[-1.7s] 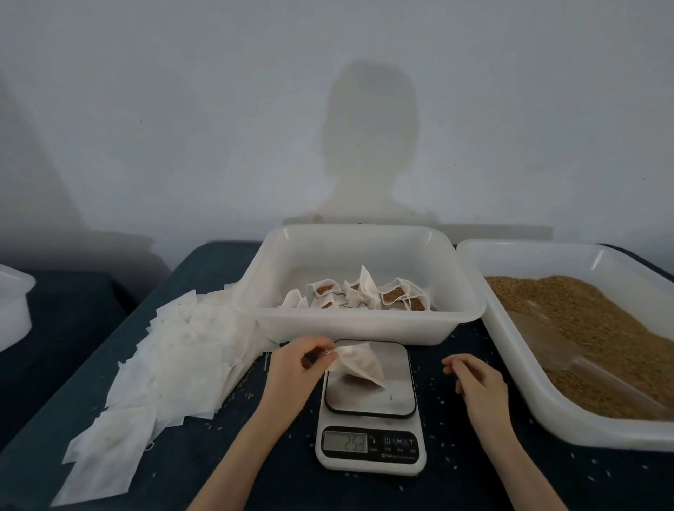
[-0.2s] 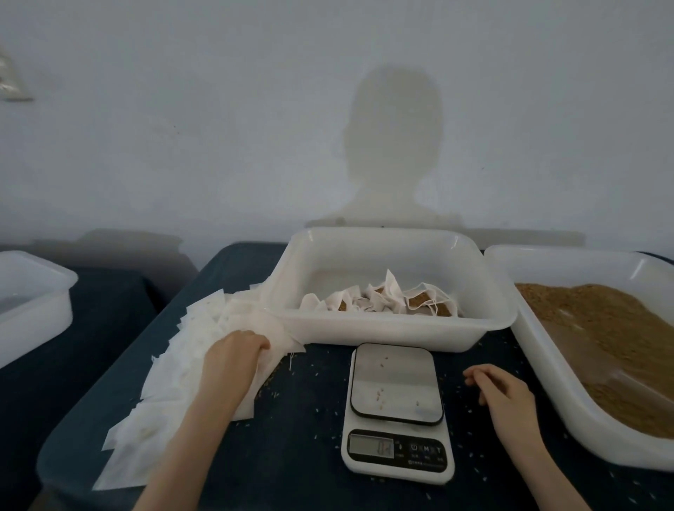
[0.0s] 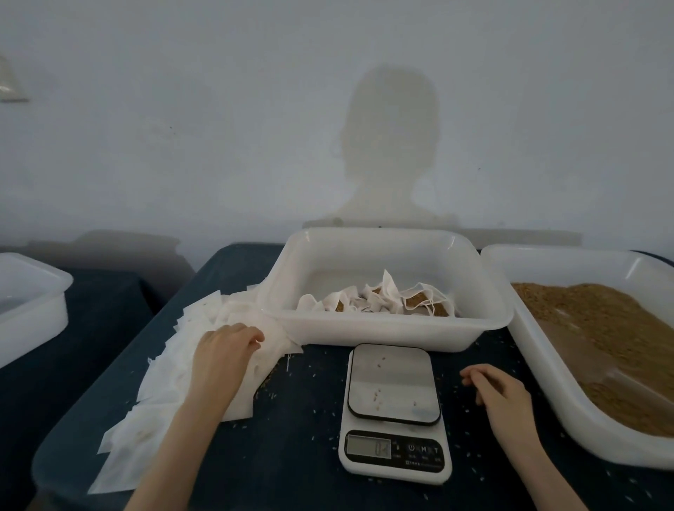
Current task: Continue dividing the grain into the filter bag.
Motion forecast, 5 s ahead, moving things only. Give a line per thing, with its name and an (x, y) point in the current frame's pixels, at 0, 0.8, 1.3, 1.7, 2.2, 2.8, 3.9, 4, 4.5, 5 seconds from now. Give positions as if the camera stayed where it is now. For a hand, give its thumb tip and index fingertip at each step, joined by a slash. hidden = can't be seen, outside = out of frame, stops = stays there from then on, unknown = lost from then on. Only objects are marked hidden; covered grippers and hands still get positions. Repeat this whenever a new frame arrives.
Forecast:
white drawstring filter bag: hidden (229, 364) (384, 363) (393, 375) (415, 415) (409, 401) (454, 361) (460, 363) (450, 363) (451, 377)
clear plastic scoop: (606, 372) (606, 372) (606, 372) (606, 372) (606, 372) (606, 372) (609, 370) (608, 371) outside (582, 322)
left hand: (254, 338)/(260, 337) (231, 338)/(233, 335) (392, 331)/(397, 328) (411, 333)/(406, 330) (415, 351)/(425, 355) (431, 373)/(433, 324) (475, 382)/(482, 357) (482, 384)/(490, 351) (470, 385)/(479, 356) (467, 399)/(479, 367)
right hand: (471, 373)/(458, 376) (470, 375)/(457, 377) (407, 329)/(392, 318) (414, 349)/(406, 343) (411, 381)/(414, 368) (422, 372)/(424, 378) (615, 395)/(631, 380) (612, 396)/(618, 376) outside (580, 321)/(602, 335)

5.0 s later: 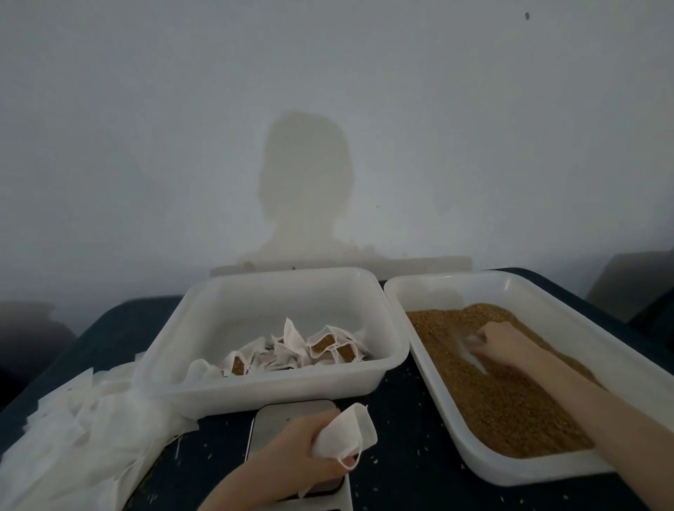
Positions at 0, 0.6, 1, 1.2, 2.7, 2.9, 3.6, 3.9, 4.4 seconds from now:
white drawstring filter bag: (343, 436) (330, 431) (314, 422) (294, 417) (296, 417) (300, 411) (302, 414) (305, 408) (298, 402)
clear plastic scoop: (471, 345) (459, 333) (454, 331) (438, 347) (349, 379) (344, 367) (335, 359) (332, 353) (338, 354)
left hand: (361, 459)/(369, 420) (343, 453)/(356, 419) (331, 444)/(334, 412) (313, 438)/(313, 404) (316, 432)/(310, 390) (325, 419)/(311, 387) (328, 415)/(309, 404) (333, 404)/(317, 391) (320, 402)/(312, 379)
right hand: (469, 344)/(486, 356) (467, 337)/(469, 344) (474, 347)/(462, 333) (470, 359)/(441, 345) (369, 365)/(348, 349) (363, 339)/(335, 328) (358, 318)/(328, 316) (345, 308)/(325, 307) (360, 324)/(338, 313)

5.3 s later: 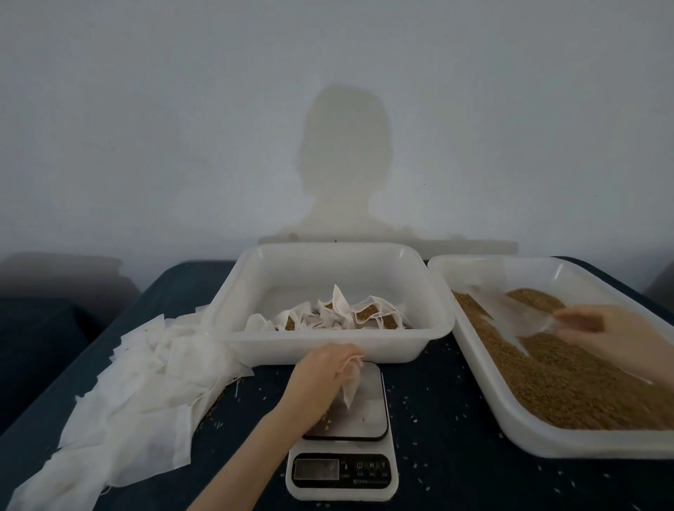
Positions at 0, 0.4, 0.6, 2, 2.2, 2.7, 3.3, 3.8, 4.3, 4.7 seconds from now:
white drawstring filter bag: (351, 379) (337, 382) (341, 382) (323, 382) (323, 382) (323, 382) (312, 383) (309, 350) (298, 321) hidden
clear plastic scoop: (532, 319) (519, 359) (512, 361) stops
left hand: (351, 360)/(361, 343) (330, 369)/(342, 357) (330, 362)/(338, 357) (258, 361)/(275, 367) (259, 360)/(276, 367) (263, 362)/(279, 373) (242, 363)/(252, 363) (249, 362)/(256, 363) (256, 364)/(265, 376) (223, 378)/(217, 360)
right hand: (545, 335)/(542, 321) (517, 361)/(531, 360) (506, 353)/(520, 354) (407, 360)/(402, 373) (406, 361)/(398, 370) (378, 366)/(373, 370) (300, 407)/(293, 366) (313, 336)/(306, 336) (310, 310)/(295, 319) (271, 324)/(261, 328)

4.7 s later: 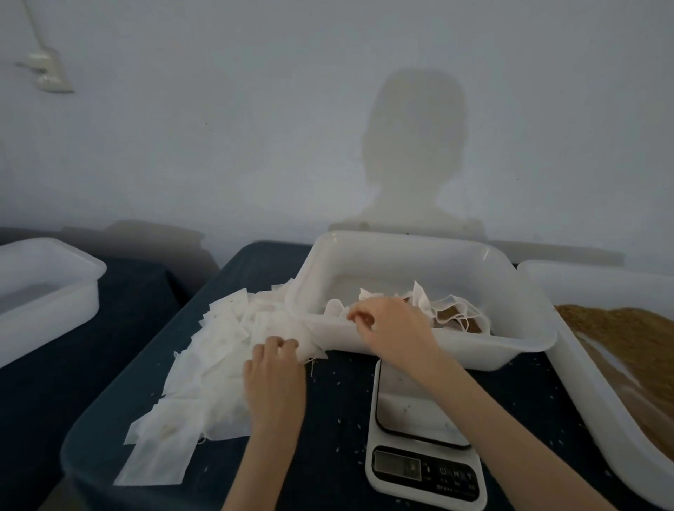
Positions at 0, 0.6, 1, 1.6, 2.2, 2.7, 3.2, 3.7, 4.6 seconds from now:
white drawstring filter bag: (232, 409) (270, 383) (292, 389) (395, 337) (476, 375) (490, 374) (502, 362) (518, 363) (507, 359)
clear plastic scoop: (628, 388) (628, 388) (628, 388) (628, 388) (628, 388) (628, 388) (628, 388) (638, 385) (657, 380)
left hand: (303, 357)/(298, 339) (255, 381)/(260, 396) (303, 362)/(308, 372) (383, 323)/(384, 333) (477, 343)/(475, 349) (491, 397)/(482, 320) (503, 383)/(497, 346) (507, 381)/(509, 372) (501, 378)/(507, 363)
right hand: (357, 312)/(345, 314) (308, 381)/(302, 390) (301, 355)/(296, 380) (405, 329)/(403, 334) (471, 356)/(473, 364) (495, 359)/(495, 370) (510, 354)/(497, 351) (538, 353)/(529, 349) outside

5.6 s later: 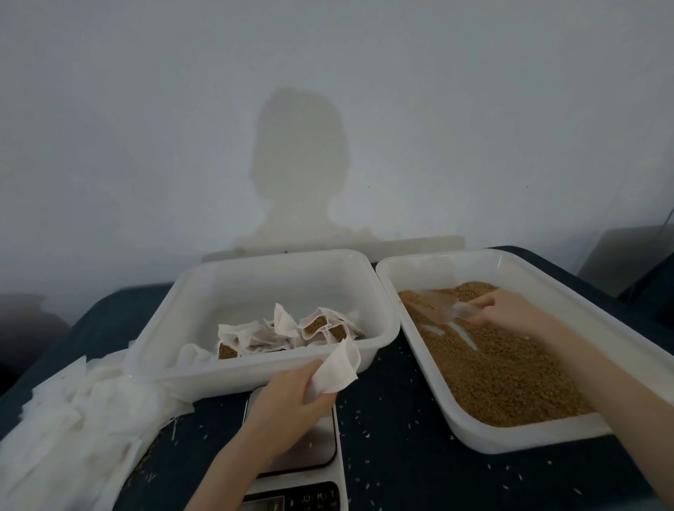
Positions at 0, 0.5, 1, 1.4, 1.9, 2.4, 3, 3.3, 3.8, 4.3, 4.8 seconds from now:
white drawstring filter bag: (335, 370) (328, 363) (291, 364) (282, 373) (287, 377) (280, 380) (290, 385) (290, 383) (292, 377) (301, 381) (303, 368)
clear plastic scoop: (449, 310) (447, 306) (382, 334) (376, 358) (362, 361) (350, 365) (362, 365) (357, 365) (340, 332) (328, 322) (322, 314)
left hand: (336, 387)/(337, 384) (330, 381)/(329, 361) (302, 384)/(300, 366) (285, 394)/(280, 376) (308, 391)/(302, 342) (315, 400)/(306, 342) (311, 407)/(307, 336) (312, 404)/(306, 345) (315, 386)/(294, 336) (324, 382)/(300, 339) (323, 375)/(304, 335)
right hand: (464, 318)/(456, 310) (476, 327)/(461, 310) (429, 348)/(400, 325) (424, 362)/(391, 348) (402, 359)/(373, 350) (390, 361)/(361, 350) (406, 362)/(374, 352) (393, 363)/(363, 349) (363, 305)/(350, 282) (343, 290)/(318, 265) (343, 270)/(309, 264)

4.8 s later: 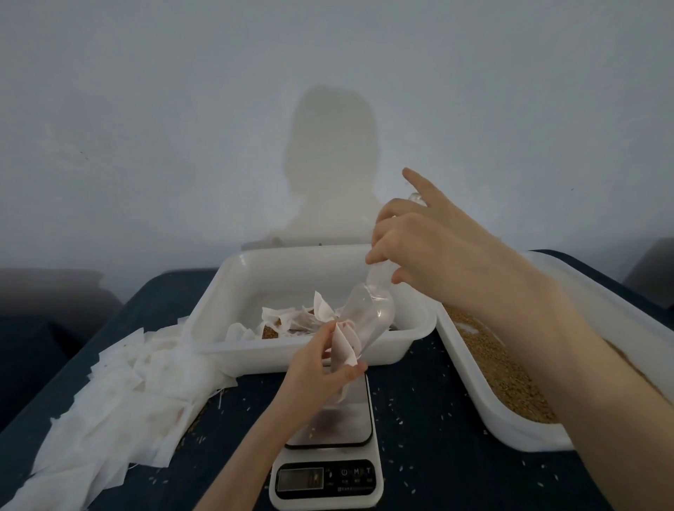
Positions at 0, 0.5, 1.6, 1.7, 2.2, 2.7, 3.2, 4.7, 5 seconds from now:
white drawstring filter bag: (343, 353) (342, 353) (342, 353) (344, 354) (349, 348) (352, 357) (341, 380) (321, 382) (321, 382)
clear plastic scoop: (373, 300) (367, 304) (402, 321) (398, 312) (381, 292) (433, 319) (495, 355) (462, 327) (462, 327)
left hand: (363, 361)/(344, 322) (361, 361)/(344, 323) (358, 359)/(349, 314) (361, 359)/(346, 316) (368, 349)/(356, 321) (363, 351)/(368, 329) (349, 371)/(355, 372) (266, 380)/(277, 366) (262, 384)/(277, 377)
right hand: (391, 261)/(359, 254) (385, 267)/(360, 260) (439, 319)/(422, 295) (444, 309)/(423, 286) (429, 250)/(390, 255) (476, 312)/(453, 293) (498, 357)/(521, 369) (377, 373)/(384, 392) (381, 373)/(387, 390)

